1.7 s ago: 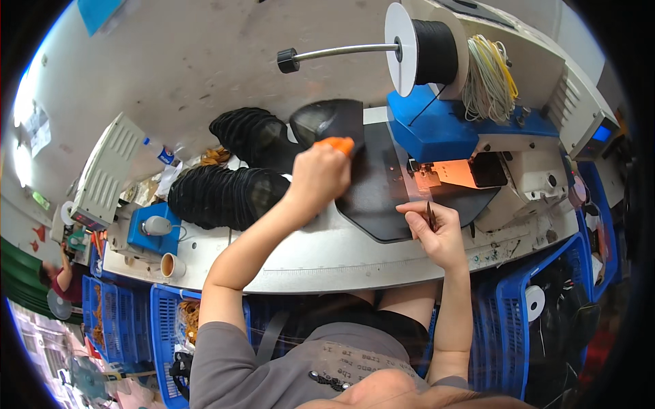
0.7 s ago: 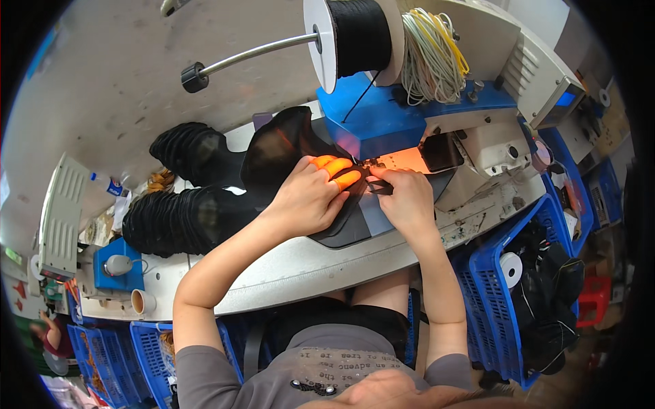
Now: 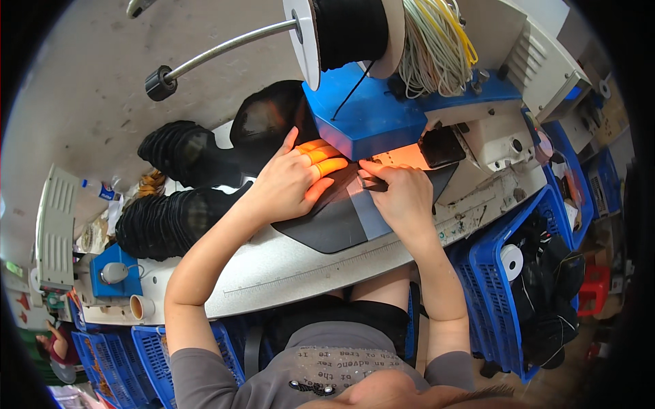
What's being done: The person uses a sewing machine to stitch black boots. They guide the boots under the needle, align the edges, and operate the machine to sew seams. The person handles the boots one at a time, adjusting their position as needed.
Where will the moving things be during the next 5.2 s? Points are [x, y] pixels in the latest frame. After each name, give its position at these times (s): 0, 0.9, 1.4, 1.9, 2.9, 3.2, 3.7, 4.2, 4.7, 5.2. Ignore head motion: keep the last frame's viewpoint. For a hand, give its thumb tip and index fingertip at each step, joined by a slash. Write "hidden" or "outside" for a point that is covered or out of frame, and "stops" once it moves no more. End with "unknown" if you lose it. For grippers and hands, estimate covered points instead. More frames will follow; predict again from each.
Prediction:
black leather boot upper: [270, 138] [275, 121] [279, 124] [278, 176] [286, 173] [282, 169] [279, 168] [276, 152] [270, 157] [283, 195]
black thread snips: [376, 184] [401, 195] [400, 194] [396, 193] [372, 196] [373, 198] [375, 199] [399, 207] stops
left hand: [324, 182]/[338, 163] [327, 175]/[331, 159] [324, 177]/[333, 161] [332, 184]/[335, 166] [323, 201]/[328, 181] [323, 208]/[331, 181] [321, 208]/[335, 182] [313, 191]/[340, 174] [314, 184]/[340, 159] [332, 188]/[335, 164]
right hand: [367, 181]/[363, 163] [396, 182]/[394, 172] [394, 179]/[393, 172] [393, 179]/[392, 173] [366, 187]/[379, 189] [369, 187]/[378, 189] [370, 189]/[379, 189] [390, 186]/[396, 189] stops

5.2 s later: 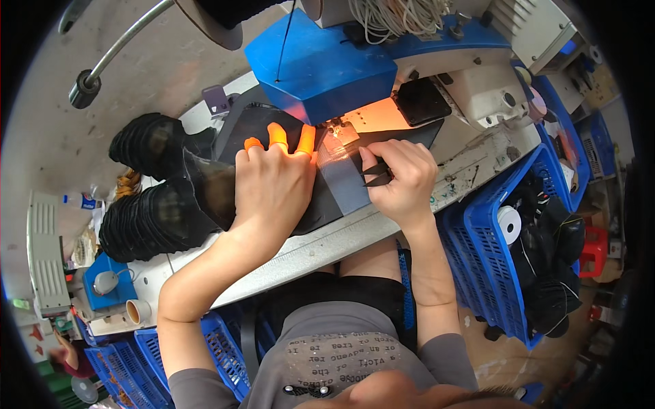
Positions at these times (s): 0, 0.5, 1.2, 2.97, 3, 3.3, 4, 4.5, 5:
black leather boot upper: [227, 179] [215, 180] [203, 204] [187, 255] stops
black leather boot upper: [172, 148] [172, 148] [172, 148] [212, 112] [219, 112] [227, 143] [230, 153] [224, 134] [229, 110]
black thread snips: [377, 174] [365, 158] [343, 136] hidden hidden [501, 275] [368, 166] [343, 149] [342, 149]
left hand: [302, 160]/[302, 133] [299, 153]/[279, 152] [305, 199]/[284, 160] [203, 135]/[201, 125] [224, 142]/[223, 130] [309, 191]/[308, 164] [317, 178]/[319, 148] [313, 164]/[317, 135] [301, 158]/[303, 131]
right hand: [364, 151]/[373, 156] [373, 171]/[368, 144] [348, 148]/[350, 135] [419, 227]/[418, 208] [452, 266]/[444, 245] unknown

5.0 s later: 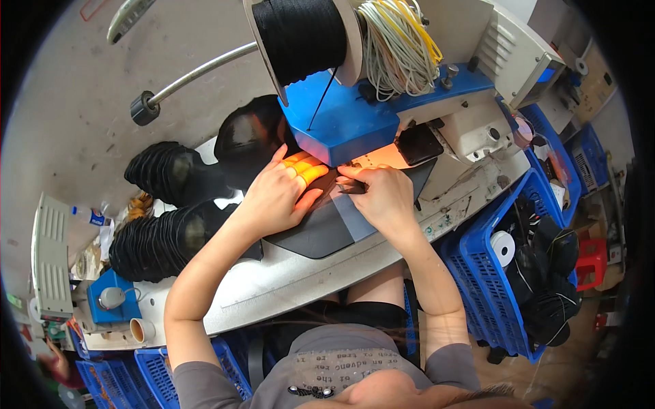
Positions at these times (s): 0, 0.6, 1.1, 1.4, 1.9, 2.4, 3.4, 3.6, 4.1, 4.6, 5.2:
black leather boot upper: [256, 148] [254, 132] [256, 136] [255, 150] [280, 194] [271, 175] [270, 200] [279, 207] [264, 207] [252, 221] [201, 237]
black thread snips: [352, 186] [361, 192] [374, 194] [375, 194] [374, 194] [375, 195] [374, 195] [373, 195] [371, 188] [347, 176] [354, 184]
left hand: [315, 194]/[317, 170] [312, 185]/[320, 166] [311, 184]/[315, 169] [310, 188]/[316, 171] [313, 207]/[320, 184] [309, 210]/[313, 189] [314, 192]/[307, 171] [320, 191]/[309, 172] [313, 185]/[298, 164] [318, 197]/[292, 206] [253, 258]/[248, 225]
right hand: [344, 184]/[345, 169] [358, 183]/[356, 171] [371, 184]/[371, 177] [369, 181]/[372, 178] [377, 191]/[370, 179] [377, 193]/[371, 181] [378, 192]/[371, 178] [378, 192]/[371, 178] [372, 197]/[371, 174] [352, 186]/[357, 179] [355, 187]/[360, 174]

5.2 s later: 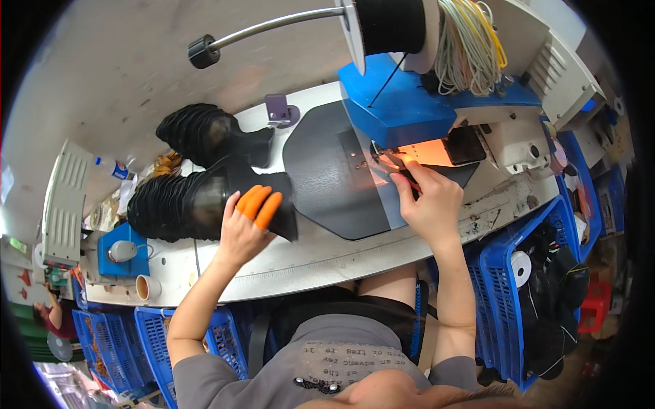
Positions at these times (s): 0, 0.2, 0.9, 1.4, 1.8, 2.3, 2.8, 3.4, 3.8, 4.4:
black leather boot upper: [230, 139] [230, 139] [219, 136] [297, 161] [302, 151] [302, 119] [303, 111] [308, 97] [306, 108] [322, 173]
black thread snips: [399, 172] [401, 171] [408, 176] [426, 180] [400, 186] [397, 175] [399, 177] [422, 184] stops
left hand: [278, 231]/[281, 196] [281, 225]/[269, 191] [250, 130]/[253, 130] [365, 208]/[359, 182] [363, 194]/[373, 171] [354, 173]/[367, 157] [351, 172]/[363, 153] [352, 164]/[362, 151] [351, 168]/[359, 151] [359, 195]/[369, 173]
right hand: [398, 175]/[404, 164] [398, 175]/[405, 164] [397, 173]/[403, 163] [422, 184]/[420, 171] [394, 184]/[396, 170] [391, 170]/[392, 158] [390, 171]/[390, 157] [416, 171]/[417, 166] [422, 181]/[418, 167] [417, 174]/[416, 166]

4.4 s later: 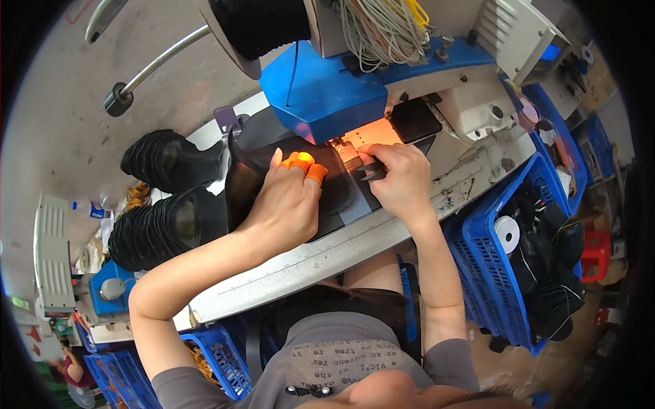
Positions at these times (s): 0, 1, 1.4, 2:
black leather boot upper: [256, 184] [230, 163] [240, 190] [234, 191]
black thread snips: [372, 172] [374, 172] [373, 172] [353, 164]
left hand: [311, 194]/[318, 170] [298, 166]/[298, 146] [306, 170]/[300, 151] [297, 166]/[286, 144]
right hand: [369, 161]/[366, 153] [376, 169]/[367, 155] [368, 159]/[364, 152] [360, 181]/[363, 155]

